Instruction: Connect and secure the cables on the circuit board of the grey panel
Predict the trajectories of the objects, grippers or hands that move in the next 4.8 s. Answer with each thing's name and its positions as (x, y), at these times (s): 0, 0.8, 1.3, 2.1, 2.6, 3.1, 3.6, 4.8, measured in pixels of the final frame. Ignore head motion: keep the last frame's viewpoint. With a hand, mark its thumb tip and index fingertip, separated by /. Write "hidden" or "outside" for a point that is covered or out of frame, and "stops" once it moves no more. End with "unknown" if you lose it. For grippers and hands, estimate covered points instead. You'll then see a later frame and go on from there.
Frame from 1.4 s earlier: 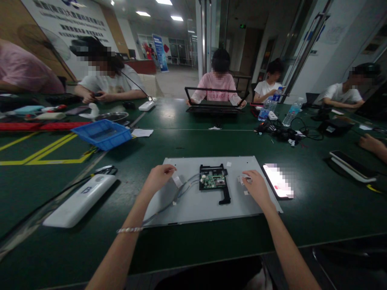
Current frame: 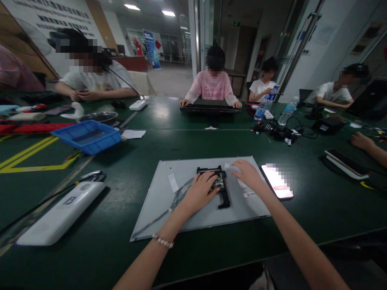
short white tape strip: (241, 183) hidden hidden (240, 182) (238, 182) (228, 182) stops
left hand: (218, 189)/(219, 178) (219, 190)/(219, 180) (218, 190)/(219, 180) (219, 189)/(220, 179) (218, 190)/(220, 180) (219, 190)/(222, 180) (222, 192)/(227, 186) (220, 192)/(227, 183)
right hand: (235, 172)/(231, 167) (220, 166)/(217, 167) (219, 170)/(215, 170) (246, 185)/(244, 179) (240, 180)/(237, 179) (231, 181)/(228, 174) (229, 183)/(226, 175) (231, 183)/(227, 181)

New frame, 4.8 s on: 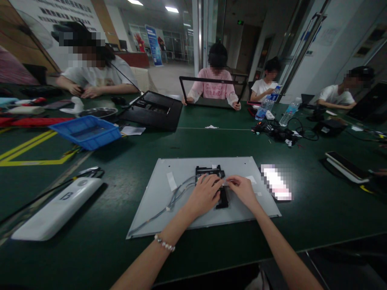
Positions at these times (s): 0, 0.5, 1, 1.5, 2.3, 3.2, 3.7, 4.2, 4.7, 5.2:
long white tape strip: (171, 180) (171, 180) (171, 180) (171, 180) (171, 180) (175, 186) (178, 190) (176, 195) (179, 190) (181, 191)
left hand: (218, 192)/(226, 183) (218, 192)/(226, 184) (218, 191)/(225, 178) (220, 187)/(227, 179) (219, 189)/(225, 179) (181, 190)/(181, 196) (172, 191)/(173, 193) (173, 195)/(177, 192) (180, 198)/(184, 191) (181, 196)/(182, 185)
right hand: (229, 183)/(225, 181) (229, 183)/(224, 181) (230, 183)/(225, 182) (231, 181)/(227, 180) (231, 182)/(227, 181) (233, 183)/(228, 181) (224, 184)/(217, 178) (186, 199)/(185, 200) (188, 203)/(187, 202) (176, 250)/(184, 205)

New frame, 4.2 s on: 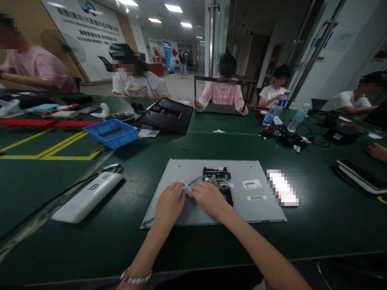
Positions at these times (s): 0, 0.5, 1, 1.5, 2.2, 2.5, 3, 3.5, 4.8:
long white tape strip: (186, 189) (189, 186) (190, 186) (191, 190) (191, 181) stops
small white tape piece: (221, 168) (221, 168) (221, 168) (221, 168) (220, 167) (219, 166) (216, 165) (213, 164) (213, 164)
short white tape strip: (230, 185) (230, 185) (230, 185) (230, 185) (232, 184) (230, 180) (231, 180) (244, 180) hidden
left hand: (183, 191)/(186, 188) (189, 194)/(193, 188) (189, 193)/(190, 183) (191, 193)/(192, 187) (221, 170)/(221, 164) (222, 168)/(221, 166) (214, 162)/(215, 166) (212, 166)/(212, 161) (212, 191)/(209, 165)
right hand: (194, 195)/(193, 196) (196, 199)/(195, 199) (185, 239)/(193, 200) (189, 230)/(193, 204) (234, 189)/(231, 181) (234, 184)/(229, 181) (234, 185)/(230, 179) (247, 181)/(244, 177) (217, 165)/(217, 167)

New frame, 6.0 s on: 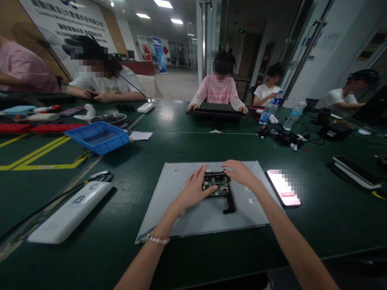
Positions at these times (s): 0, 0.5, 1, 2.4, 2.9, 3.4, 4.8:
short white tape strip: hidden (246, 186) (234, 187) (233, 187) (234, 188) hidden hidden
left hand: (214, 187)/(208, 166) (222, 188)/(222, 170) (223, 191)/(228, 182) (220, 175)/(223, 171) (205, 170)/(206, 168) (186, 198)/(188, 189) (192, 203)/(191, 189)
right hand: (226, 171)/(221, 168) (250, 185)/(247, 184) (239, 186)/(235, 183) (241, 187)/(236, 186) (243, 186)/(238, 185) (229, 192)/(222, 185) (225, 165)/(220, 165)

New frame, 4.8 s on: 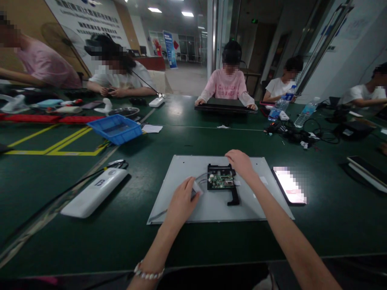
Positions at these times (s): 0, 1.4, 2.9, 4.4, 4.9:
long white tape strip: (197, 188) (187, 175) stops
left hand: (197, 192)/(196, 178) (195, 186)/(194, 182) (219, 176)/(214, 160) (219, 178)/(211, 158) (219, 178)/(212, 158)
right hand: (230, 158)/(225, 158) (285, 147)/(298, 136) (240, 164)/(237, 164) (219, 165)/(215, 166) (219, 166)/(214, 166)

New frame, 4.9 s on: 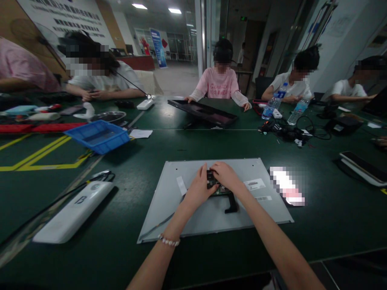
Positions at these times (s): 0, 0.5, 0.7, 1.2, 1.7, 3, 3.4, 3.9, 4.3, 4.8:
long white tape strip: (181, 185) (181, 185) (181, 185) (181, 185) (181, 185) (181, 185) (181, 185) (181, 185) (183, 186) (188, 192)
short white tape strip: hidden hidden hidden hidden (246, 186) (233, 185) (233, 185) (236, 186) stops
left hand: (216, 185)/(207, 164) (216, 185)/(207, 164) (216, 185)/(207, 164) (216, 181)/(209, 162) (223, 185)/(228, 175) (229, 191)/(235, 188) (229, 191)/(235, 187) (185, 176)/(187, 167) (182, 182)/(185, 177) (184, 182)/(186, 182)
right hand: (215, 172)/(210, 172) (214, 170)/(211, 172) (214, 171)/(210, 172) (233, 173)/(229, 167) (249, 187)/(246, 183) (237, 185)/(233, 183) (238, 186)/(234, 185) (241, 184)/(237, 183) stops

